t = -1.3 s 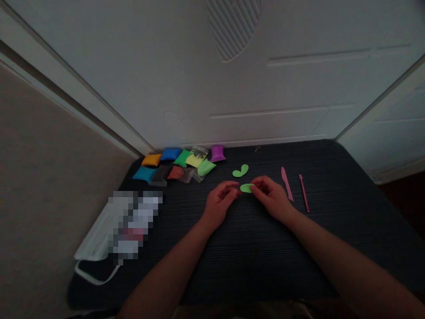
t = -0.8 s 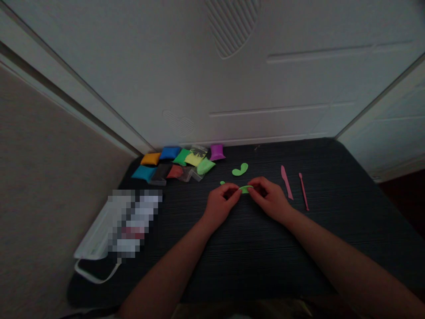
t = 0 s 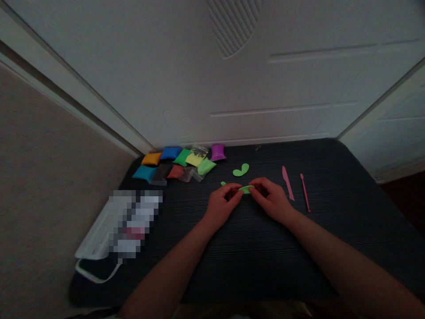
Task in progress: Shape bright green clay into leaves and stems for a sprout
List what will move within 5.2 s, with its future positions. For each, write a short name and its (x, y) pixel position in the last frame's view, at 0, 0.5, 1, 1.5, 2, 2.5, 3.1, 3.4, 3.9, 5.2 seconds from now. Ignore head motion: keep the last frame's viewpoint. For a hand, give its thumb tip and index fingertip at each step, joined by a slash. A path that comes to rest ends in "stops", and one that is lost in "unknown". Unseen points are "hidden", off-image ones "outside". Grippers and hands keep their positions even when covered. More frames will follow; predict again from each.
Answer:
right hand: (252, 190)/(249, 186) (252, 190)/(249, 186) (253, 187)/(251, 183) (253, 187)/(251, 184) (253, 188)/(251, 185) (253, 187)/(251, 184) (252, 191)/(248, 181) (249, 196)/(244, 190) (249, 196)/(245, 194) (249, 196)/(244, 189)

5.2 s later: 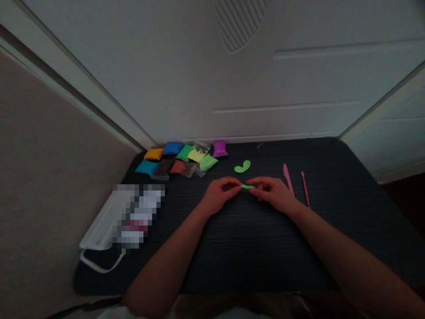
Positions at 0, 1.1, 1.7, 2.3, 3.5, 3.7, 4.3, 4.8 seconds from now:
left hand: (241, 189)/(242, 186) (238, 185)/(239, 182) (238, 185)/(237, 178) (238, 185)/(238, 178) (243, 188)/(242, 184) stops

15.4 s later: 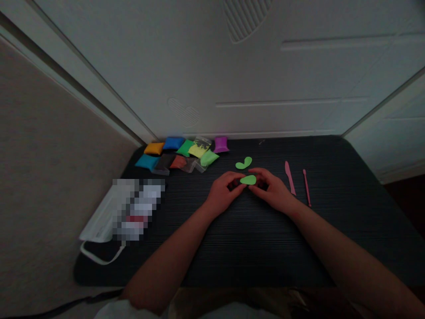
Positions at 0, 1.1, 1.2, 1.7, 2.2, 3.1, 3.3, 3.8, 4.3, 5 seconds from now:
right hand: (252, 188)/(249, 172) (249, 191)/(244, 178) (248, 192)/(242, 179) (247, 192)/(243, 180) (249, 191)/(244, 180) (250, 191)/(243, 180) (251, 191)/(243, 180) (251, 190)/(245, 176) (251, 187)/(248, 177) (251, 187)/(247, 183)

